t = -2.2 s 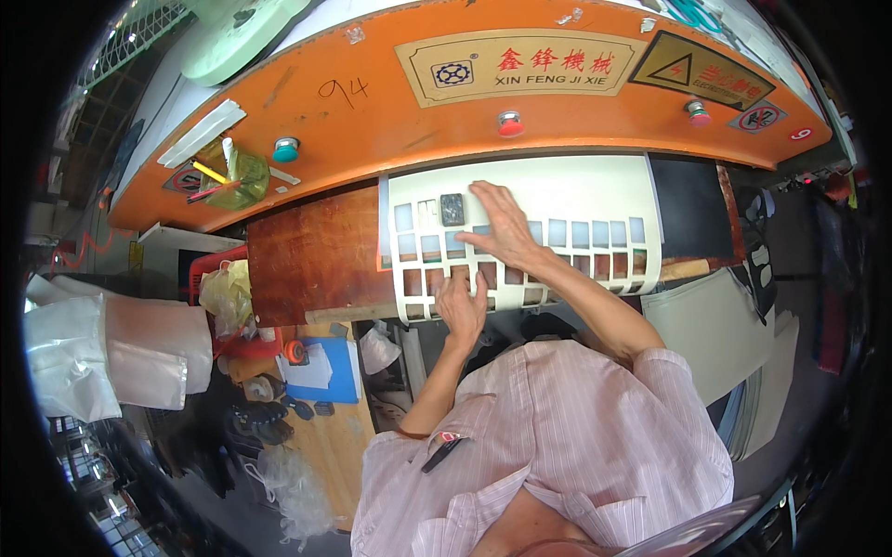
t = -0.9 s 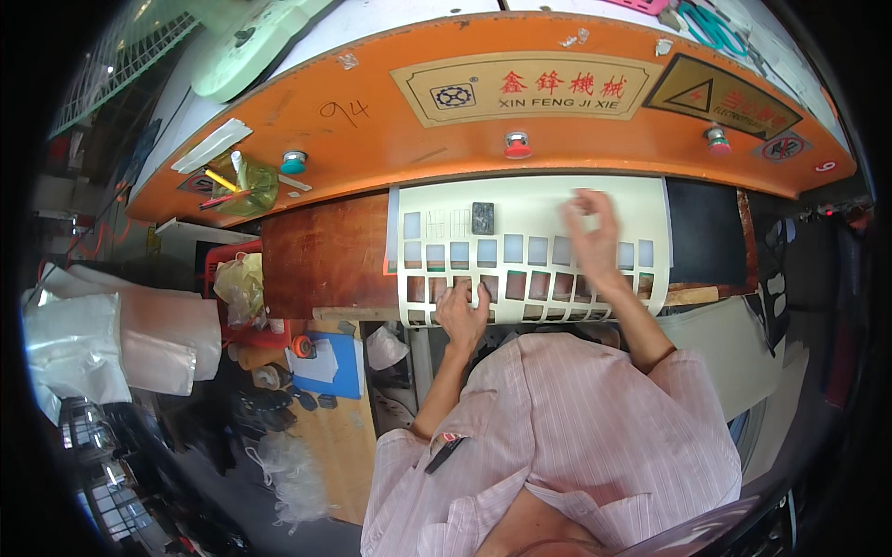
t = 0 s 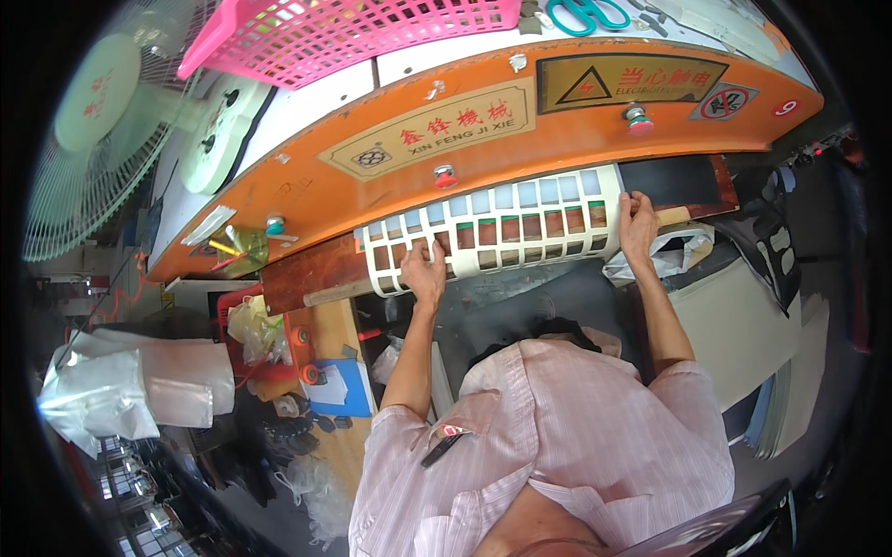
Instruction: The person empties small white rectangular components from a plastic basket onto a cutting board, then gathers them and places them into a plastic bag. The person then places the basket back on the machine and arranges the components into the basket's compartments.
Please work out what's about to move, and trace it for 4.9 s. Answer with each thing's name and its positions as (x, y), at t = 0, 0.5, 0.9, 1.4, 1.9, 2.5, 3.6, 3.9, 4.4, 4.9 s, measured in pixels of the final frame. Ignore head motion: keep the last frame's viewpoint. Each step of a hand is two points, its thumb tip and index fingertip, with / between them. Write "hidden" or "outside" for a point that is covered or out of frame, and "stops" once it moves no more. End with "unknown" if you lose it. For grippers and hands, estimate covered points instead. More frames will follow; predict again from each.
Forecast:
small dark rectangular cutting die: (405, 252) (405, 252) (429, 279) (453, 257) (460, 251) (460, 251) (460, 251) (468, 275) (490, 264) (494, 204)
cream sheet with rectangular cutouts: (488, 206) (484, 234) (496, 268) (495, 289) (498, 261) (500, 219) (498, 256) (502, 276) (501, 288) (506, 260)
reddish-brown wooden sliding board: (314, 273) (315, 287) (319, 304) (325, 305) (321, 300) (315, 278) (322, 290) (325, 305) (330, 302) (325, 297)
left hand: (436, 243)/(429, 248) (447, 274)/(441, 278) (457, 331)/(451, 332) (461, 352)/(456, 351) (456, 324)/(450, 323) (443, 255)/(437, 263) (456, 307)/(450, 314) (462, 344)/(455, 344) (461, 354)/(455, 353) (459, 317)/(453, 317)
right hand: (625, 195)/(632, 195) (624, 219)/(630, 217) (448, 297)/(447, 259) (473, 293)/(470, 259) (498, 251)/(505, 224) (645, 151)/(643, 153) (538, 244)/(553, 216) (469, 296)/(470, 257) (493, 298)/(489, 264) (549, 233)/(557, 212)

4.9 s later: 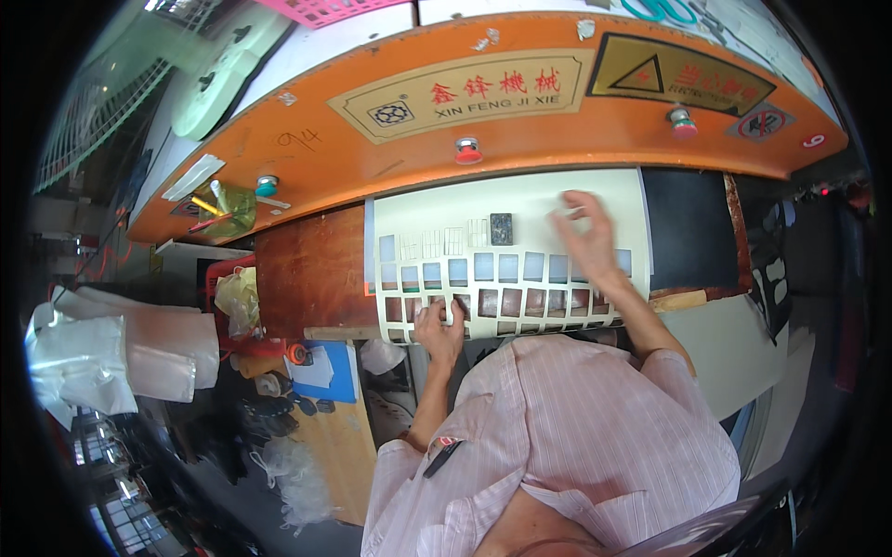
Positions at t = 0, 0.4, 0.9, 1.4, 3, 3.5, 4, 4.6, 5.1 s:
small dark rectangular cutting die: (502, 228) (502, 228) (502, 228) (502, 228) (502, 228) (502, 228) (502, 228) (519, 238) (539, 250)
cream sheet with rectangular cutouts: (507, 246) (507, 208) (512, 191) (505, 226) (505, 218) (512, 182) (503, 199) (499, 255) (496, 272)
reddish-brown wooden sliding board: (312, 274) (306, 250) (300, 250) (308, 261) (310, 256) (306, 233) (306, 245) (311, 270) (313, 273)
left hand: (453, 304)/(447, 304) (447, 242)/(440, 249) (448, 227)/(440, 232) (451, 265)/(444, 272) (448, 265)/(442, 270) (441, 218)/(434, 229) (444, 228)/(437, 237) (453, 319)/(446, 323) (448, 340)/(444, 342)
right hand: (558, 219)/(567, 197) (670, 132)/(671, 134) (649, 202)/(653, 203) (634, 226)/(645, 219) (642, 134)/(642, 139) (642, 176)/(648, 174) (632, 206)/(636, 204) (514, 264)/(518, 226) (535, 280)/(536, 240)

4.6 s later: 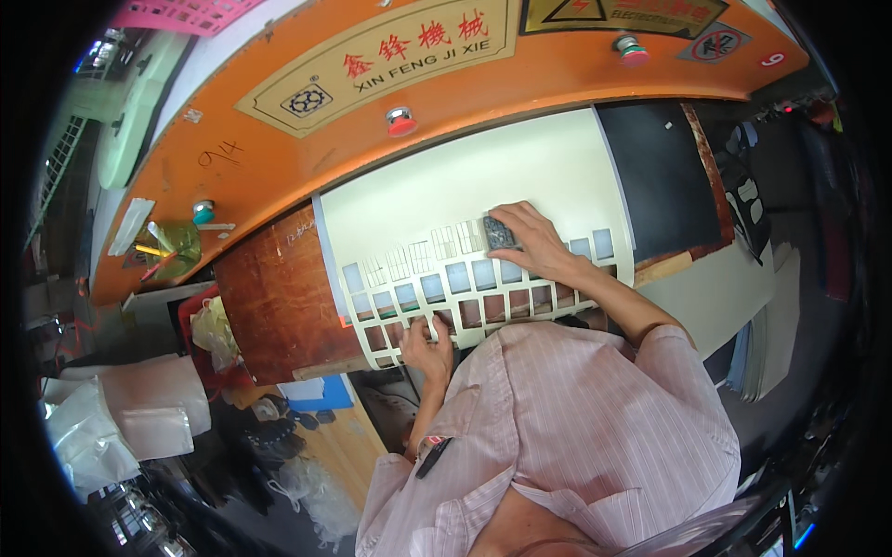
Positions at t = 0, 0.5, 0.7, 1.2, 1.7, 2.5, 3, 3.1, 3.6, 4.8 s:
small dark rectangular cutting die: (498, 233) (520, 239) (519, 233) (517, 168) (517, 168) (517, 168) (530, 203) (553, 189) (544, 209) hidden
cream sheet with rectangular cutouts: (474, 241) (472, 255) (472, 246) (478, 202) (498, 174) (483, 204) (470, 241) (468, 246) (473, 235) (500, 188)
left hand: (435, 318)/(429, 323) (434, 337)/(430, 340) (432, 325)/(426, 327) (421, 260)/(415, 271) (413, 215)/(405, 226) (425, 265)/(418, 275) (437, 334)/(432, 337) (436, 340)/(431, 343) (430, 316)/(423, 318) (414, 228)/(406, 239)
right hand: (494, 257)/(493, 213) (519, 272)/(516, 228) (516, 257)/(514, 213) (639, 115)/(637, 114) (661, 167)/(663, 161) (611, 190)/(627, 176) (531, 228)/(528, 202) (551, 220)/(553, 183) (542, 236)/(537, 193) (641, 197)/(644, 193)

